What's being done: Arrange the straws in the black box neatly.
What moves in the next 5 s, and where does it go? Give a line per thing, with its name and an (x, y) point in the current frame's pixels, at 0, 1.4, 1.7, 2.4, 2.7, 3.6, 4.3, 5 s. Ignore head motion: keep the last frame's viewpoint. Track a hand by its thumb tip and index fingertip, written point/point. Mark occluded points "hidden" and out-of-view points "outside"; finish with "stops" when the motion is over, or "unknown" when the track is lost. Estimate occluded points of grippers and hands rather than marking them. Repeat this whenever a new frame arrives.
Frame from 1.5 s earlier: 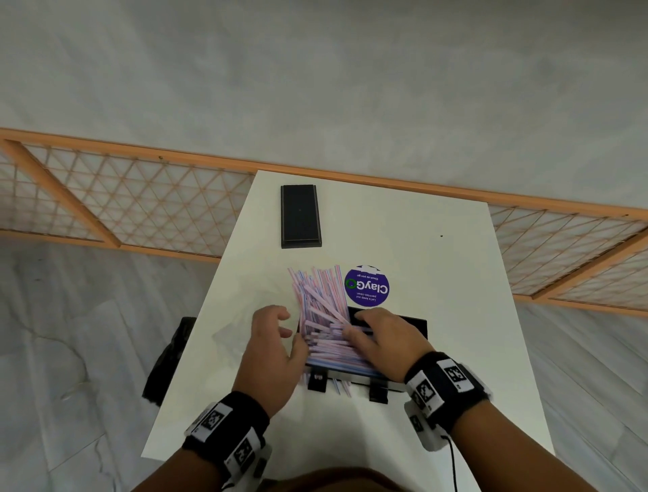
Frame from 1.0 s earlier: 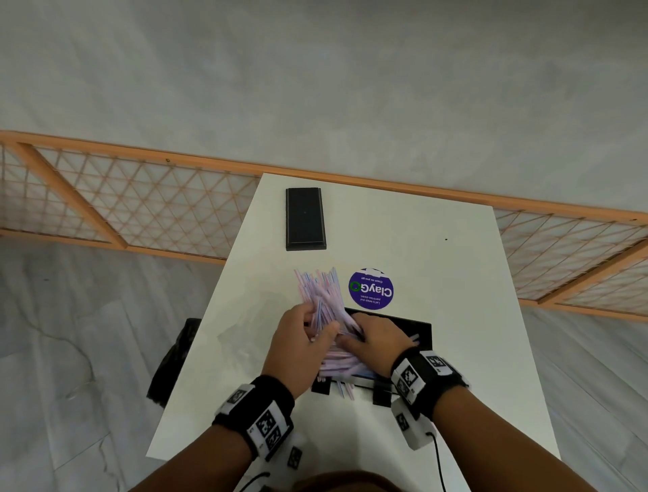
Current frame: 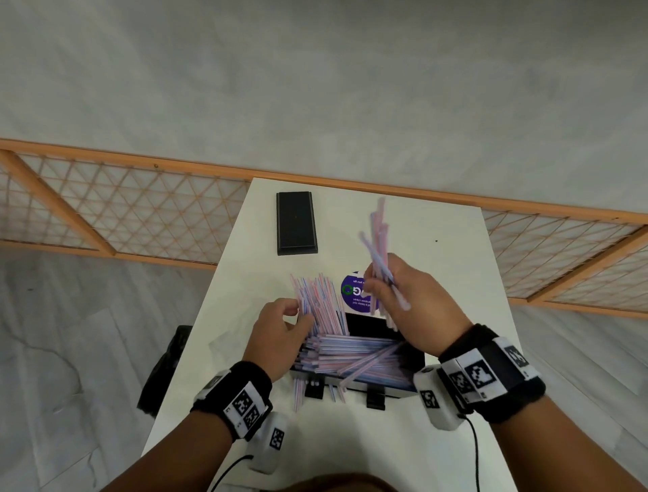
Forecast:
bunch of pink and blue striped straws: (339, 345) (330, 334) (334, 340) (346, 350) stops
left hand: (309, 312)/(302, 304) (372, 379)/(362, 333) (350, 360)/(349, 335) (343, 351)/(348, 331) (356, 359)/(353, 335) (348, 359)/(349, 336) (354, 359)/(349, 333) (351, 351)/(342, 317)
right hand: (370, 281)/(374, 287) (356, 334)/(363, 356) (355, 333)/(368, 356) (357, 384)/(369, 373) (347, 402)/(349, 359) (357, 389)/(366, 367) (354, 398)/(355, 367) (365, 363)/(369, 342)

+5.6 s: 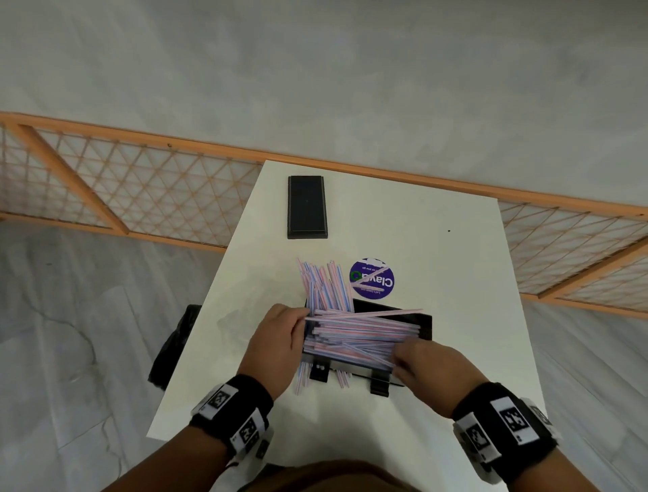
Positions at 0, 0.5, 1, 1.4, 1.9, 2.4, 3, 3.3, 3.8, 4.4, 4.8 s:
bunch of pink and blue striped straws: (349, 333) (355, 332) (364, 335) (353, 338) (354, 339) (343, 341) (330, 335) (331, 333) (329, 329) (329, 306) (332, 335)
left hand: (300, 320)/(310, 313) (322, 317)/(329, 303) (380, 369)/(375, 339) (372, 369)/(371, 354) (351, 359)/(355, 353) (309, 304)/(292, 287) (308, 295)/(304, 299) (324, 307)/(320, 291) (300, 282)/(297, 287) (333, 272)/(340, 274) (314, 311)/(303, 303)
right hand: (394, 364)/(402, 368) (388, 333)/(385, 327) (411, 274)/(413, 266) (374, 280)/(375, 270) (379, 285)/(379, 284) (396, 317)/(407, 317) (358, 367)/(360, 366) (355, 348)/(354, 341) (363, 342)/(356, 325) (332, 312)/(332, 279) (361, 350)/(352, 331)

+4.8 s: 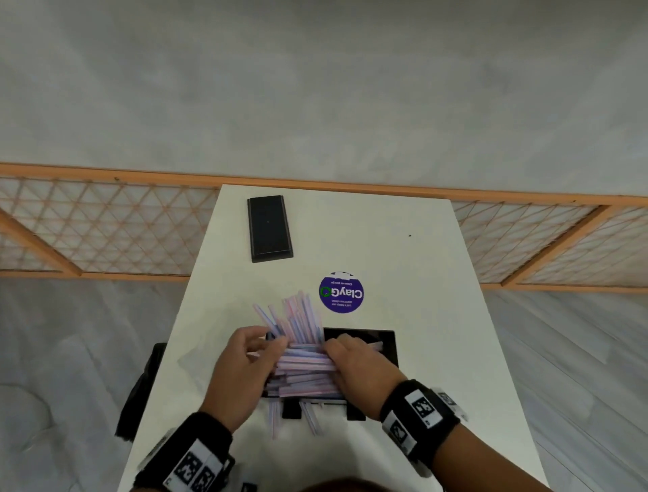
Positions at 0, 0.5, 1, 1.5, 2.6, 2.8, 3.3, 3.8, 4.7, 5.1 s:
bunch of pink and blue striped straws: (304, 360) (307, 361) (304, 361) (304, 359) (310, 362) (309, 364) (320, 368) (318, 363) (317, 361) (333, 364)
left hand: (282, 339)/(270, 331) (292, 350)/(296, 348) (294, 334)/(285, 344) (277, 309)/(276, 330) (292, 320)/(283, 312) (281, 329)/(270, 317) (325, 382)/(317, 354) (316, 373)/(301, 342) (305, 373)/(299, 345) (330, 397)/(327, 349)
right hand: (335, 370)/(325, 351) (326, 380)/(317, 352) (329, 381)/(322, 362) (337, 381)/(330, 364) (339, 352)/(334, 345) (336, 363)/(335, 341) (321, 349)/(332, 368) (318, 361)/(325, 342) (333, 386)/(334, 384) (308, 436)/(324, 405)

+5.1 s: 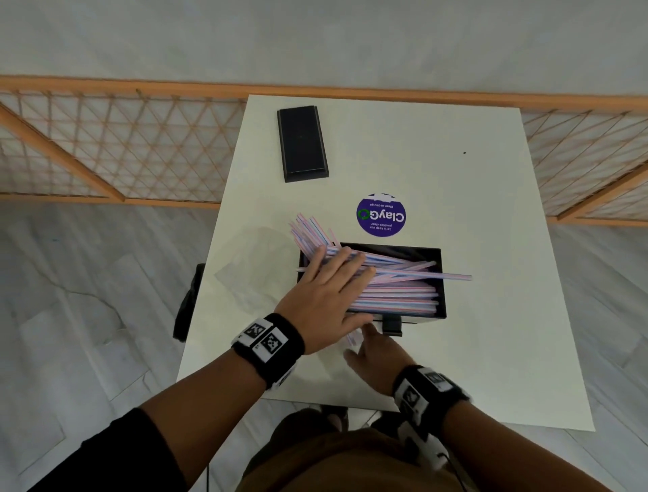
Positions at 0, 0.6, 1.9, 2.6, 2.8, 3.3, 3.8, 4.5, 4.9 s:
bunch of pink and blue striped straws: (373, 284) (373, 284) (360, 278) (366, 279) (370, 281) (351, 277) (359, 276) stops
left hand: (369, 315)/(366, 268) (368, 314)/(364, 271) (337, 270)/(332, 251) (347, 287)/(355, 261) (351, 291)/(355, 269) (299, 268)/(297, 280) (328, 325)/(301, 341) (322, 306)/(309, 324) (317, 318)/(314, 343)
right hand: (344, 349)/(359, 323) (365, 362)/(372, 375) (415, 284)/(409, 272) (397, 277)/(388, 268) (406, 289)/(401, 285) (391, 269)/(385, 270) (380, 318)/(394, 317) (386, 309)/(392, 313) (387, 310)/(391, 314)

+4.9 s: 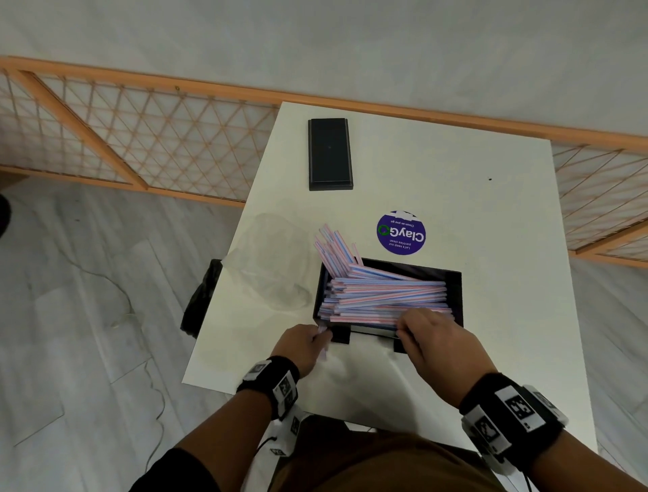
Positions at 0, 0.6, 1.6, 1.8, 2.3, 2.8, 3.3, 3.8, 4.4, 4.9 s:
bunch of pink and blue striped straws: (380, 297) (380, 297) (389, 295) (387, 295) (370, 295) (365, 293) (362, 290) (347, 293) (342, 291) (344, 268)
left hand: (328, 329)/(323, 353) (299, 399)/(285, 416) (365, 280)/(367, 274) (380, 285)/(376, 272) (353, 260)/(337, 238) (341, 253)/(338, 253) (316, 243)/(320, 240) (317, 239)/(318, 238) (331, 243)/(327, 236) (306, 190)/(307, 195)
right hand: (402, 331)/(406, 336) (400, 330)/(404, 333) (416, 313)/(412, 293) (412, 315)/(399, 292) (395, 295)/(393, 279) (402, 298)/(398, 289) (396, 303)/(400, 276) (353, 265)/(349, 245) (337, 250)/(330, 249) (371, 253)/(363, 231)

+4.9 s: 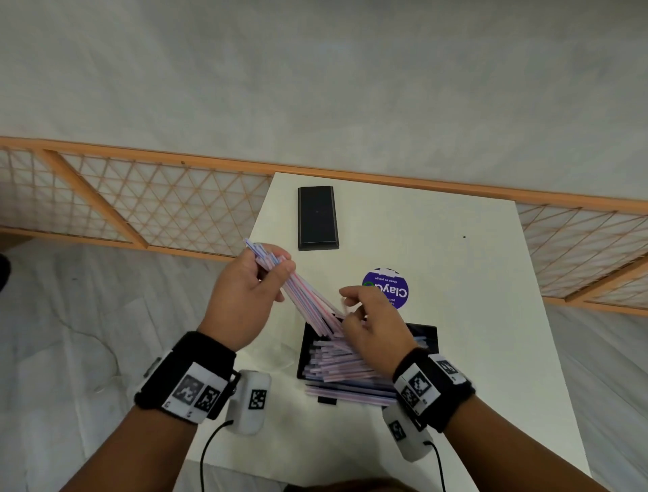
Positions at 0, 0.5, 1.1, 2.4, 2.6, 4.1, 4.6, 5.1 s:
bunch of pink and blue striped straws: (324, 330) (354, 294) (390, 300) (353, 341) (358, 344) (373, 355) (383, 354) (378, 356)
single pink straw: hidden hidden hidden (351, 278) (351, 278) (351, 278) (351, 278) (341, 287)
left hand: (287, 261)/(288, 265) (349, 234)/(349, 229) (409, 263)/(408, 246) (331, 295)/(333, 304) (345, 305)/(346, 308) (335, 337)/(324, 326) (387, 375)/(375, 336) (383, 381)/(372, 354)
right hand: (350, 314)/(343, 293) (387, 271)/(359, 289) (388, 297)/(371, 312) (366, 364)/(370, 318) (371, 346)/(373, 328) (406, 269)/(407, 277) (406, 271)/(405, 272) (369, 276)/(355, 266)

